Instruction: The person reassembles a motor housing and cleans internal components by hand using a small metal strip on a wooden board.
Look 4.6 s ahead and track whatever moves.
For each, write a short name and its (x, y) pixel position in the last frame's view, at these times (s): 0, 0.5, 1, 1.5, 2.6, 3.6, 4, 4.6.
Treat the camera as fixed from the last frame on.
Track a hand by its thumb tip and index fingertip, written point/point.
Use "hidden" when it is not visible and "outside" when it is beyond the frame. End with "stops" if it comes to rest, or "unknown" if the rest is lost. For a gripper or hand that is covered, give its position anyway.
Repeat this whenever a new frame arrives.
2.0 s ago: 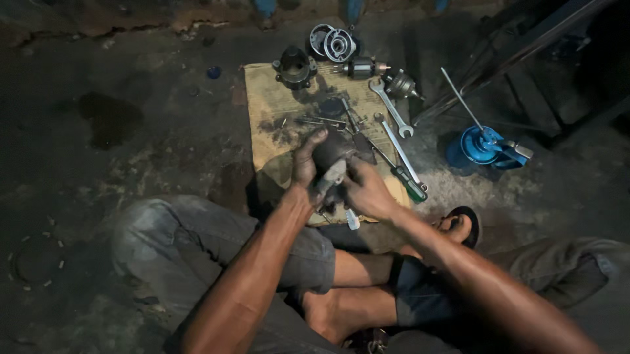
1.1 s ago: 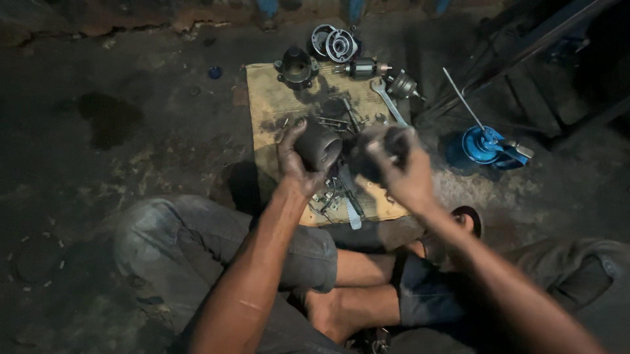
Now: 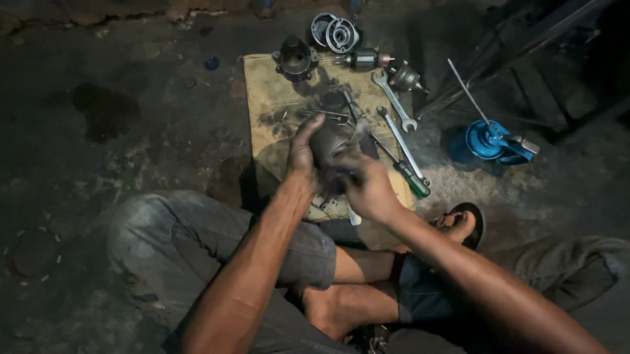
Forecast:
cylindrical metal motor housing: (329, 145) (315, 135) (325, 144) (327, 145) (316, 138) (319, 140) (331, 148) (329, 142)
dark greasy rag: (342, 167) (380, 152) (341, 172) (329, 183) (400, 148) (382, 144) (349, 166) (341, 177)
left hand: (318, 121)/(326, 123) (299, 126)/(308, 110) (302, 120)/(330, 119) (313, 124)/(327, 122) (292, 133)/(305, 110) (292, 112)/(313, 113) (317, 130)/(327, 129) (310, 124)/(320, 118)
right hand: (341, 183)/(330, 162) (410, 134)/(394, 132) (337, 181)/(325, 153) (334, 159)/(339, 147) (400, 142)/(404, 122) (395, 143)/(388, 121) (342, 175)/(340, 158) (354, 179)/(342, 149)

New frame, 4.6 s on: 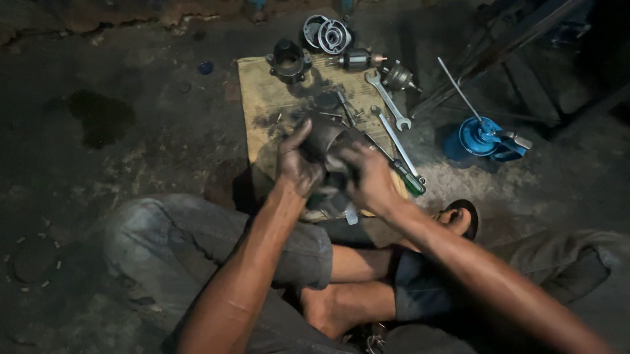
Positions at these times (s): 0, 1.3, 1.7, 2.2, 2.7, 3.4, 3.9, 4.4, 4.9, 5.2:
cylindrical metal motor housing: (325, 141) (327, 144) (330, 141) (325, 137) (327, 137) (331, 136) (320, 134) (317, 135) (336, 140) (345, 148)
dark greasy rag: (338, 175) (350, 170) (352, 162) (380, 148) (345, 170) (339, 184) (380, 153) (365, 160) (349, 181) (342, 181)
left hand: (306, 123)/(316, 117) (323, 132)/(326, 125) (324, 128)/(329, 122) (311, 125)/(321, 122) (321, 127)/(326, 122) (320, 125)/(328, 118) (315, 120)/(319, 110) (284, 112)/(322, 118) (333, 123)/(341, 125) (340, 130)/(352, 138)
right hand: (351, 177)/(338, 147) (346, 175)/(339, 150) (351, 173)/(350, 162) (389, 137)/(388, 126) (347, 175)/(342, 160) (346, 176)/(335, 165) (400, 141)/(389, 129) (387, 140)/(377, 139) (357, 191)/(347, 165) (344, 186)/(340, 165)

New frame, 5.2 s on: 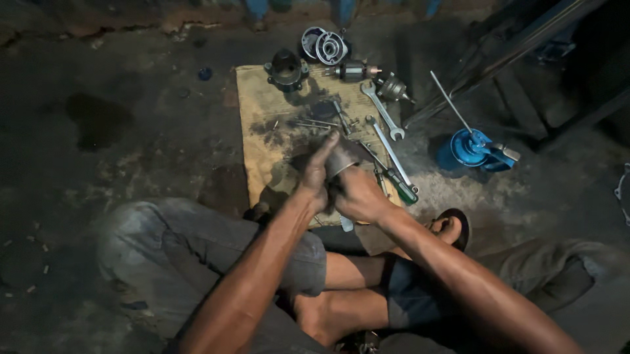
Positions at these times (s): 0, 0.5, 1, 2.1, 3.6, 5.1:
cylindrical metal motor housing: (338, 156) (308, 144) (307, 141) (305, 151) (285, 139) (338, 135)
dark greasy rag: (335, 189) (347, 146) (360, 143) (397, 124) (386, 149) (361, 162)
left hand: (333, 138)/(344, 146) (279, 126)/(314, 129) (280, 120)/(316, 125) (306, 138)/(316, 127) (277, 127)/(289, 116) (317, 115)/(340, 115)
right hand: (336, 193)/(332, 172) (368, 169)/(363, 132) (365, 159)/(364, 125) (409, 115)/(419, 96) (376, 144)/(374, 123) (337, 171)/(337, 159)

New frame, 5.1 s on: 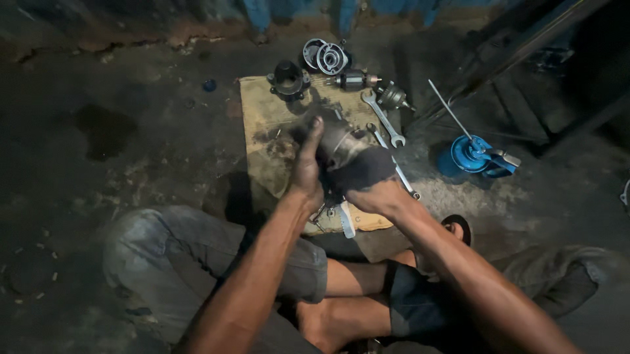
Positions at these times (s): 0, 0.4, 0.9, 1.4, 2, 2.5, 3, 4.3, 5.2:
dark greasy rag: (360, 169) (358, 178) (336, 195) (366, 167) (365, 170) (354, 175) (353, 173) (366, 165) (358, 174)
left hand: (317, 123)/(340, 123) (346, 138)/(360, 143) (335, 155)/(359, 135) (346, 140)/(353, 149) (344, 138)/(339, 134) (346, 137)/(346, 143) (334, 128)/(350, 126) (353, 149)/(350, 145) (340, 124)/(351, 134)
right hand: (337, 177)/(337, 166) (344, 198)/(345, 179) (345, 182)/(336, 171) (342, 177)/(336, 164) (348, 179)/(340, 163) (348, 186)/(346, 175) (341, 179)/(342, 177) (345, 177)/(344, 160) (341, 183)/(332, 153)

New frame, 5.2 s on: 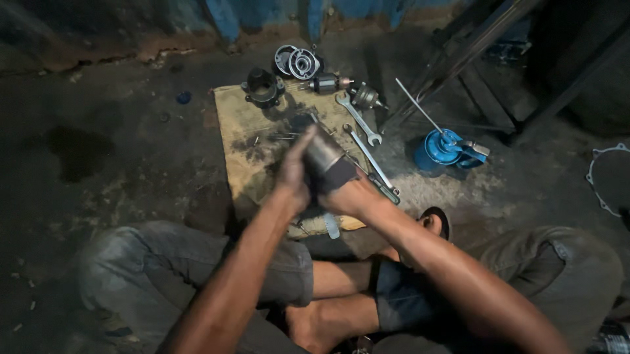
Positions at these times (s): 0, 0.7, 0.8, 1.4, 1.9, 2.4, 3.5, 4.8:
cylindrical metal motor housing: (322, 152) (323, 150) (323, 146) (320, 150) (326, 151) (314, 157) (307, 156) (309, 165)
dark greasy rag: (336, 176) (342, 174) (342, 171) (337, 178) (344, 175) (335, 181) (311, 185) (315, 178)
left hand: (313, 129)/(327, 138) (296, 123)/(309, 132) (288, 117)/(307, 127) (261, 115)/(309, 131) (278, 123)/(320, 127) (265, 135)/(307, 124) (262, 126)/(297, 126) (293, 124)/(319, 135)
right hand: (320, 186)/(309, 157) (323, 183)/(312, 161) (326, 186)/(317, 164) (321, 182)/(307, 154) (318, 180)/(316, 154) (320, 187)/(313, 162) (308, 187)/(302, 166) (326, 168)/(312, 163)

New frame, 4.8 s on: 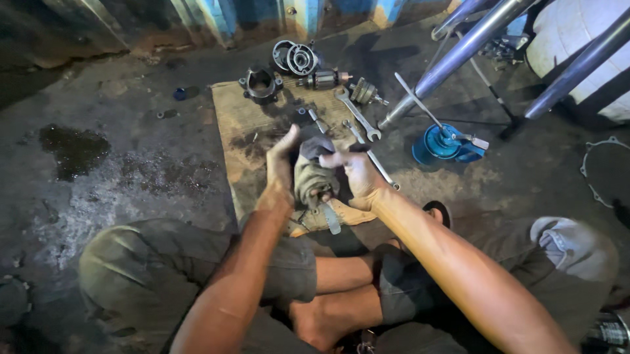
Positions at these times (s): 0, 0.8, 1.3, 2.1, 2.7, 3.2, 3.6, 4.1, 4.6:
cylindrical metal motor housing: (309, 162) (311, 147) (313, 143) (290, 142) (311, 162) (310, 141) (308, 168) (318, 159) (320, 146)
dark greasy rag: (316, 175) (313, 179) (333, 182) (368, 151) (328, 194) (323, 190) (329, 180) (317, 188) (334, 177)
left hand: (293, 120)/(319, 131) (296, 141)/(313, 147) (330, 142)/(296, 139) (308, 145)/(289, 118) (320, 169)/(330, 147) (332, 134)/(334, 116) (309, 190)/(334, 146) (333, 171)/(338, 139) (303, 156)/(326, 120)
right hand: (327, 165)/(313, 159) (318, 177)/(313, 156) (316, 177)/(315, 167) (362, 153)/(343, 130) (330, 210)/(323, 195) (329, 166)/(317, 148) (330, 198)/(322, 185) (337, 200)/(316, 181) (332, 188)/(325, 179)

